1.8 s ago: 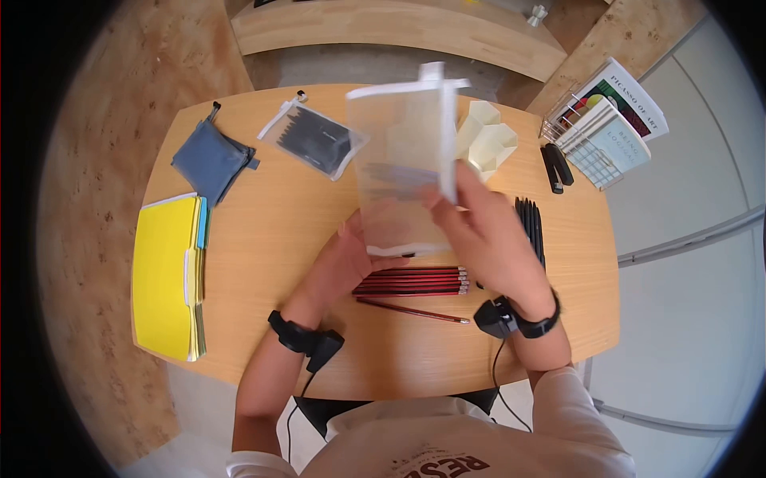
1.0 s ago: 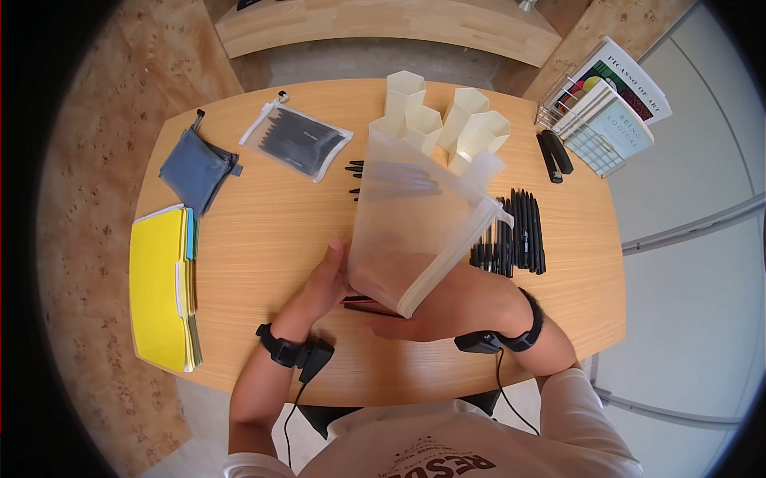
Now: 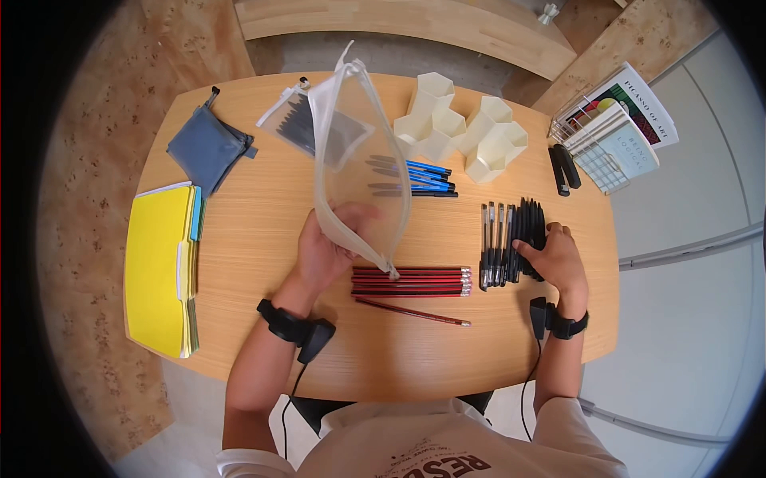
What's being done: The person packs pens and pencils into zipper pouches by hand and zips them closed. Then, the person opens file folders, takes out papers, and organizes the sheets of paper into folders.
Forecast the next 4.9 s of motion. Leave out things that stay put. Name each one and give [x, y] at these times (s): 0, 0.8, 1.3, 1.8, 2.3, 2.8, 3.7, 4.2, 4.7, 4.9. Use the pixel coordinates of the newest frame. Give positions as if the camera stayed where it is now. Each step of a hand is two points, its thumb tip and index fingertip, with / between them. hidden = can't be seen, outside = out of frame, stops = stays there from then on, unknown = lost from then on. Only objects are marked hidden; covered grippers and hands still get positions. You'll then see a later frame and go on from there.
white mesh zipper pouch: [359, 170] [358, 172] [356, 172] [350, 175] [346, 174] [346, 177] [394, 175] [389, 184] [388, 187] [401, 190]
bunch of black pens: [531, 237] [540, 232] [580, 223] [573, 229] [576, 230] [571, 229] [384, 189] [347, 204] [349, 212] [363, 211]
left hand: [327, 197]/[374, 210] [324, 202]/[363, 218] [324, 198]/[370, 206] [325, 199]/[369, 214] [325, 202]/[369, 218] [326, 203]/[368, 219] [358, 234]/[373, 206] [352, 226]/[377, 208] [376, 253]/[380, 209] [380, 252]/[384, 212]
right hand: [519, 244]/[548, 237] [528, 238]/[549, 235] [569, 207]/[574, 206] [563, 209]/[570, 216] [572, 210]/[575, 213] [567, 209]/[571, 210] [405, 151]/[403, 149] [361, 209]/[358, 183] [374, 214]/[385, 192] [375, 229]/[395, 197]

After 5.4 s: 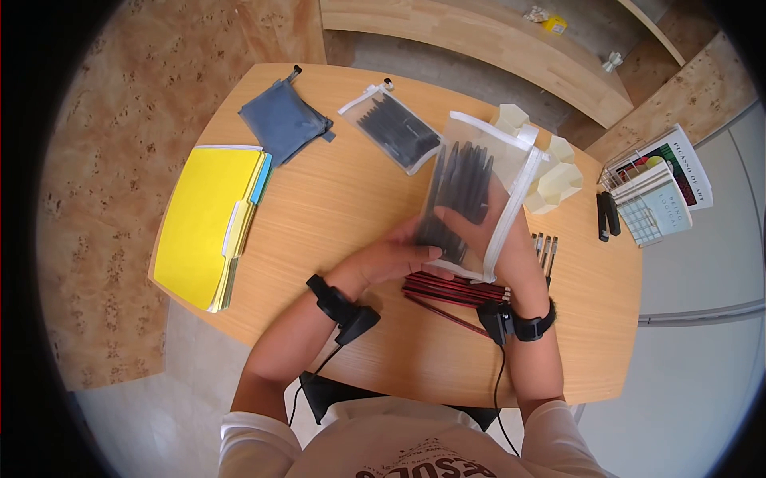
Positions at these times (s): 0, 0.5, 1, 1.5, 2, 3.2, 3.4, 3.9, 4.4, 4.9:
white mesh zipper pouch: [476, 195] [468, 201] [438, 187] [405, 170] [416, 178] [489, 220] [498, 225] [505, 236] [481, 224] [421, 184]
bunch of black pens: [456, 202] [452, 209] [419, 199] [393, 188] [402, 194] [494, 229] [499, 232] [507, 256] [484, 240] [476, 234]
left hand: [437, 253]/[451, 212] [429, 231]/[456, 213] [428, 243]/[438, 205] [416, 215]/[417, 189] [425, 219]/[425, 194] [374, 189]/[387, 144] [485, 210]/[508, 184] [513, 226]/[512, 214] [495, 196]/[497, 193] [479, 166]/[466, 166]
right hand: [444, 208]/[472, 172] [446, 235]/[465, 203] [493, 207]/[489, 181] [477, 247]/[476, 241] [479, 237]/[479, 235] [546, 229]/[549, 228] [544, 227]/[546, 226] [550, 229]/[549, 203] [509, 233]/[518, 228] [501, 221]/[507, 194]

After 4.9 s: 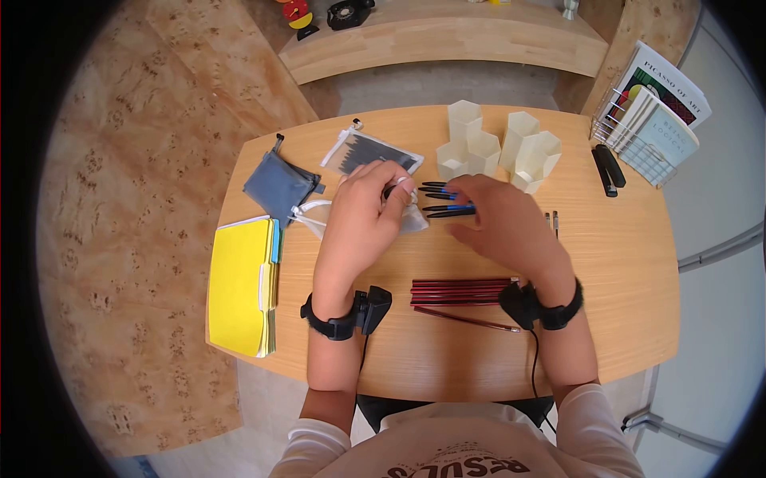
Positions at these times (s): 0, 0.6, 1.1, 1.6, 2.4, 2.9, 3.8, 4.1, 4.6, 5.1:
white mesh zipper pouch: [365, 216] [416, 224] [428, 214] [444, 193] [368, 145] [362, 159] [369, 166] [365, 156] stops
bunch of black pens: [435, 241] [420, 236] [429, 228] [451, 208] [358, 165] [356, 172] [367, 175] [364, 160] stops
left hand: [410, 182]/[401, 187] [378, 179]/[374, 180] [311, 170]/[309, 173] [341, 193]/[341, 182] [343, 150]/[356, 142] [345, 158]/[347, 158] [357, 176]/[364, 189] [361, 174]/[368, 184] [362, 174]/[367, 178] [272, 171]/[263, 173]
right hand: [457, 222]/[456, 194] [459, 211]/[470, 203] [507, 208]/[521, 201] [510, 172]/[517, 167] [513, 159]/[505, 149] [515, 168]/[504, 158] [507, 178]/[496, 172] [503, 178]/[495, 173] [495, 184]/[489, 181] [509, 184]/[499, 180]

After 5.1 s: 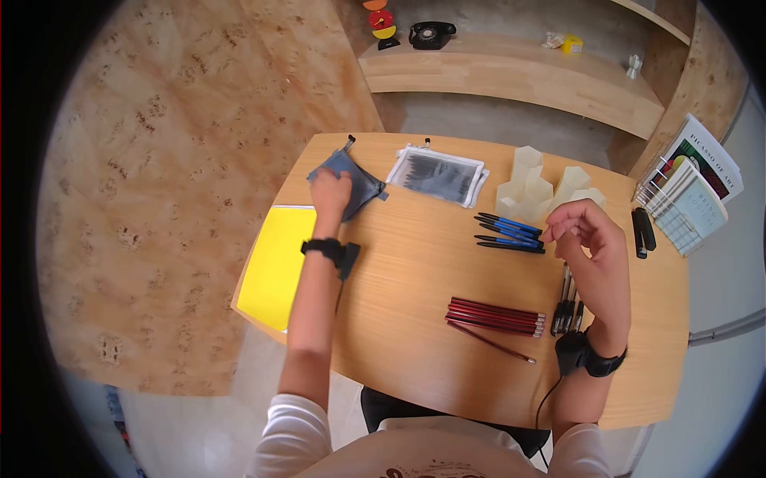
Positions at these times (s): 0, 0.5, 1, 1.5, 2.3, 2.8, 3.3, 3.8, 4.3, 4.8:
gray mesh zipper pouch: [349, 183] [351, 184] [361, 163] [473, 241] [483, 231] [490, 239] [488, 240] [424, 218] stops
bunch of red pencils: [496, 318] [496, 318] [496, 318] [496, 318] [496, 318] [496, 318] [496, 318] [496, 318] [487, 318] [525, 258]
left hand: [344, 169]/[334, 168] [341, 189]/[316, 186] [345, 157]/[341, 160] [443, 220]/[453, 211] [445, 229]/[480, 239] [446, 231]/[480, 255] [452, 251]/[469, 263] [427, 231]/[449, 242] stops
right hand: [559, 227]/[553, 222] [569, 237]/[561, 228] [568, 241]/[560, 233] [508, 245]/[506, 223] [482, 246]/[492, 242] [458, 305]/[457, 280] [459, 298]/[450, 270] [469, 310]/[474, 285] [488, 334]/[494, 308] [506, 278]/[506, 271]

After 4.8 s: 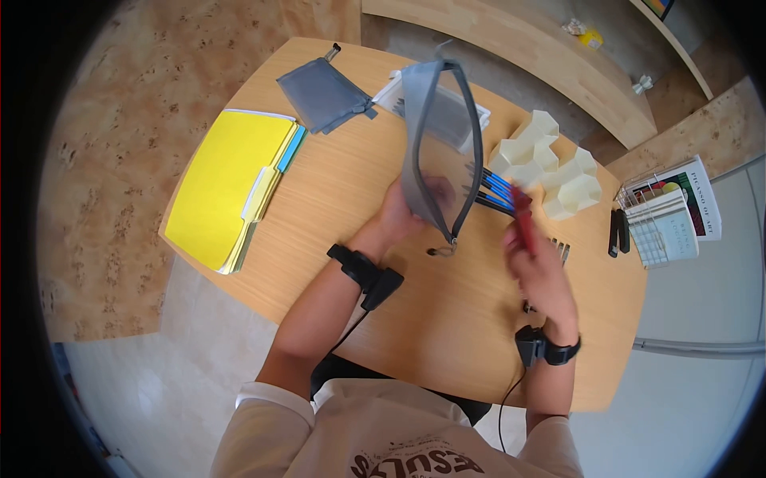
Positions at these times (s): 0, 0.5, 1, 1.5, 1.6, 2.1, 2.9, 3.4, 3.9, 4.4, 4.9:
gray mesh zipper pouch: [440, 149] [473, 182] [488, 180] [504, 184] [505, 185] [502, 193] [509, 184] [517, 184] [514, 183] [511, 188] [534, 181]
bunch of red pencils: [524, 227] [584, 214] [511, 192] [503, 195] [502, 196] [489, 196] [496, 184] [505, 184] [501, 184] [498, 187] [527, 180]
left hand: [419, 164]/[440, 184] [444, 191]/[471, 208] [443, 188]/[471, 190] [442, 176]/[480, 202] [436, 171]/[479, 199] [445, 179]/[484, 222] [461, 188]/[479, 232] [484, 237]/[481, 244] [482, 236]/[481, 245] [485, 247]/[481, 253] [474, 222]/[480, 242]
right hand: [511, 246]/[510, 238] [565, 202]/[574, 200] [499, 200]/[493, 168] [521, 195]/[524, 180] [527, 187]/[530, 173] [495, 204]/[496, 196] [485, 196]/[497, 181] [505, 207]/[512, 194] [503, 209]/[507, 198] [482, 211]/[487, 197] [499, 191]/[508, 179]

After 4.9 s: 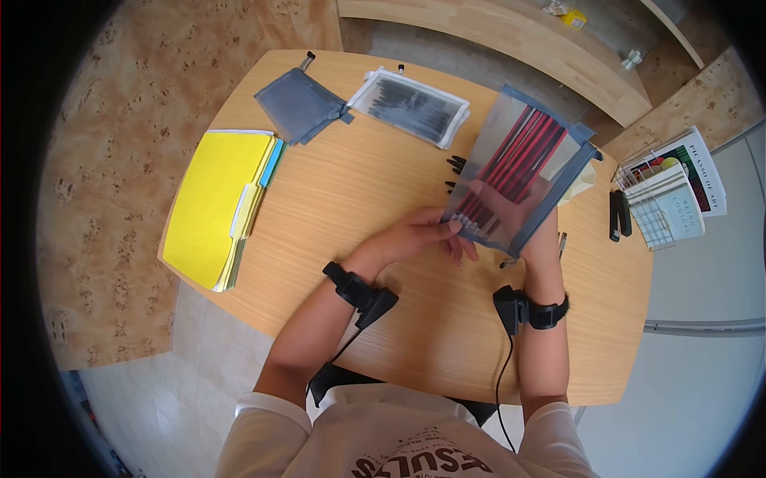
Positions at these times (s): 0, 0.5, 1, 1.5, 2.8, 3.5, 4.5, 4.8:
gray mesh zipper pouch: [517, 171] [509, 174] [510, 175] [525, 171] [496, 186] [493, 193] [466, 179] [457, 172]
bunch of red pencils: [512, 170] [501, 174] [503, 175] [520, 170] [487, 183] [481, 188] [452, 178] [439, 173]
left hand: [457, 220]/[467, 240] [446, 202]/[467, 237] [454, 211]/[465, 220] [454, 216]/[465, 198] [462, 223]/[473, 204] [465, 236]/[474, 215] [457, 218]/[465, 201] [454, 213]/[462, 198]
right hand: [479, 186]/[488, 171] [473, 189]/[483, 179] [476, 194]/[487, 180] [490, 179]/[507, 172] [484, 192]/[481, 193] [494, 185]/[496, 172] [521, 161]/[531, 157] [478, 204]/[492, 199]

